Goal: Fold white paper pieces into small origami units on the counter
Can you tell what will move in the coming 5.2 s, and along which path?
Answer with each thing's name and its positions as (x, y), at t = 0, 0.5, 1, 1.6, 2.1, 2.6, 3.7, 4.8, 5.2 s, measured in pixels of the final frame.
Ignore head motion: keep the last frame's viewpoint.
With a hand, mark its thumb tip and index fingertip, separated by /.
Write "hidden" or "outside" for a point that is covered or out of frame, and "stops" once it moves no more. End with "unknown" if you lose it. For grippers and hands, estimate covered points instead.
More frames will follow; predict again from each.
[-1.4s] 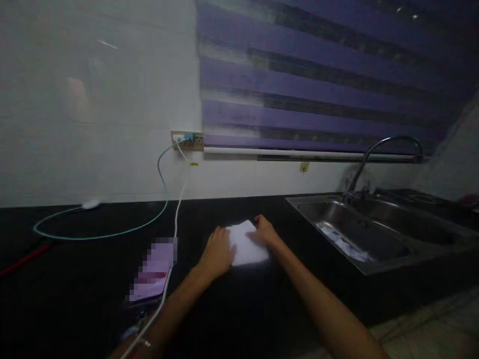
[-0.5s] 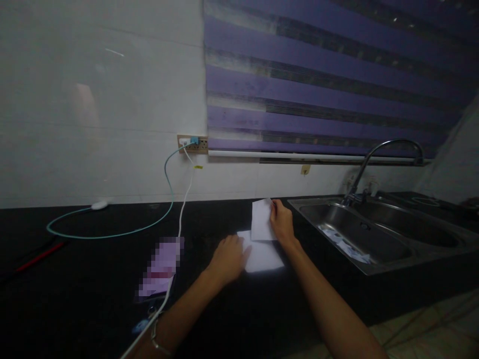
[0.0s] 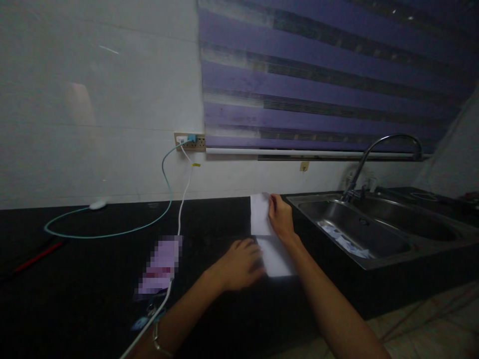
white paper sheet: (262, 215) (245, 225) (244, 228) (241, 221) (239, 230) (239, 233) (235, 221) (235, 226) (234, 226)
stack of white paper: (275, 256) (287, 254) stops
left hand: (266, 273)/(267, 260) (225, 215)/(220, 219) (235, 229)/(233, 229) (233, 224)/(231, 223) (223, 215)/(236, 221) (230, 222)/(244, 228) (238, 225)/(241, 223) (241, 232)/(240, 236) (242, 234)/(239, 237)
right hand: (271, 201)/(268, 197) (253, 209)/(252, 208) (255, 208)/(257, 219) (250, 213)/(248, 216) (246, 223)/(244, 223) (241, 224)/(238, 219) (242, 217)/(241, 226) (239, 222)/(240, 231) (239, 222)/(240, 231)

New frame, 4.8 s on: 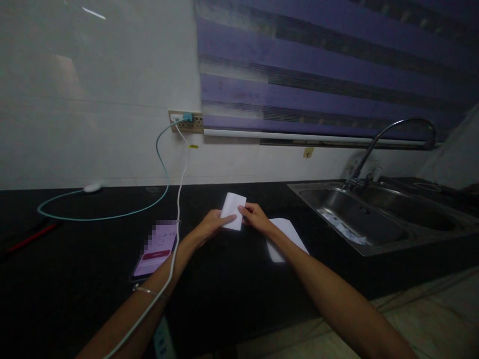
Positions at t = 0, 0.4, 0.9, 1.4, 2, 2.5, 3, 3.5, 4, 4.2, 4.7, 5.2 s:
white paper sheet: (234, 211) (233, 211) (225, 203) (226, 204) (230, 200) (235, 199) (232, 201) (233, 201) (237, 205) stops
left hand: (240, 217)/(239, 221) (241, 219)/(238, 222) (235, 210)/(231, 212) (235, 212)/(231, 214) (232, 216)/(232, 220) (229, 215)/(229, 216) (231, 214)/(230, 215) (231, 213)/(230, 214) (236, 217)/(233, 220) (234, 215)/(232, 219) (232, 213)/(230, 216) (231, 211)/(228, 214)

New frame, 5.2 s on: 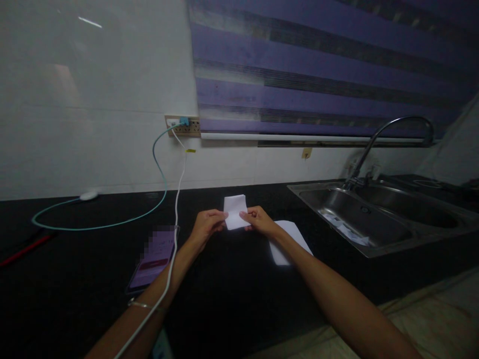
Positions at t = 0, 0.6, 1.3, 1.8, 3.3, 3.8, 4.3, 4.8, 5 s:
left hand: (230, 215)/(228, 218) (230, 211)/(228, 216) (228, 208)/(223, 216) (224, 206)/(221, 215) (227, 215)/(228, 212) (225, 214)/(227, 211) (224, 204)/(234, 215) (226, 213)/(225, 208) (226, 214)/(225, 210)
right hand: (240, 214)/(243, 223) (239, 214)/(242, 223) (238, 217)/(241, 225) (236, 219)/(240, 227) (239, 212)/(236, 213) (240, 215)/(235, 209) (239, 215)/(235, 209) (241, 213)/(240, 215) (241, 215)/(241, 217)

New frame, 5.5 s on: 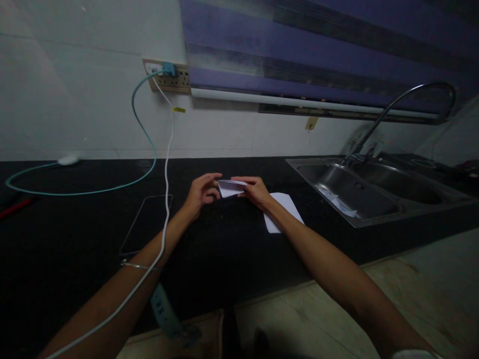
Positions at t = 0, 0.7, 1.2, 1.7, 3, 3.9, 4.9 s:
white paper sheet: (231, 187) (230, 187) (230, 186) (229, 187) (229, 189) (226, 193) (226, 202)
left hand: (218, 175)/(223, 179) (227, 182)/(228, 191) (232, 186)/(225, 201) (229, 182)/(230, 189) (225, 181)/(222, 187) (227, 184)/(225, 191) (233, 191)/(229, 199)
right hand: (237, 184)/(232, 179) (234, 184)/(231, 181) (233, 186)/(232, 178) (232, 188)/(233, 180) (231, 190)/(234, 182) (227, 194)/(233, 185) (227, 202)/(229, 191)

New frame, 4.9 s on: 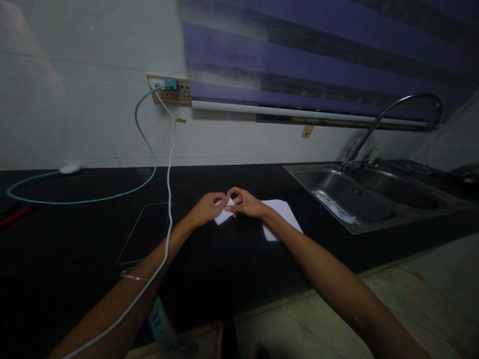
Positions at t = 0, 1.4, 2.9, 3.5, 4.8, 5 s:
white paper sheet: (225, 209) (230, 194) (230, 190) (236, 191) stops
left hand: (231, 199)/(228, 207) (223, 189)/(221, 201) (226, 196)/(227, 197) (233, 195)/(233, 201) (237, 196)/(231, 211) (237, 197)/(231, 212)
right hand: (226, 210)/(228, 199) (230, 196)/(236, 184) (233, 193)/(230, 193) (234, 187)/(236, 189) (234, 185)/(237, 186) (233, 186)/(240, 183)

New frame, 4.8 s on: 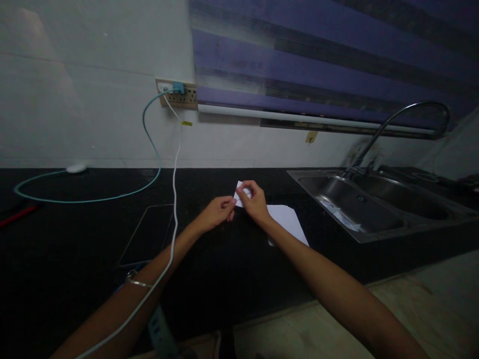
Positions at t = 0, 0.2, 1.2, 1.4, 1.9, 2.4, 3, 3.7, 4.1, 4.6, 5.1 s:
white paper sheet: (241, 194) (242, 195) (236, 192) (237, 193) (235, 192) (233, 190) (233, 199) (236, 200) (233, 201) (228, 202) (228, 202)
left hand: (241, 200)/(234, 214) (241, 201)/(234, 216) (237, 196)/(229, 211) (235, 195)/(230, 210) (234, 198)/(228, 209) (223, 189)/(226, 191) (229, 195)/(228, 197) (229, 194)/(229, 196) (228, 194)/(227, 195) (225, 195)/(224, 195) (224, 194)/(223, 197)
right hand: (238, 189)/(241, 189) (237, 190)/(244, 186) (236, 192)/(239, 193) (237, 191)/(244, 196) (240, 186)/(242, 200) (235, 192)/(231, 197) (234, 193)/(234, 190) (236, 191)/(234, 189) (234, 193)/(232, 191) (232, 205)/(222, 204) (233, 207)/(223, 205)

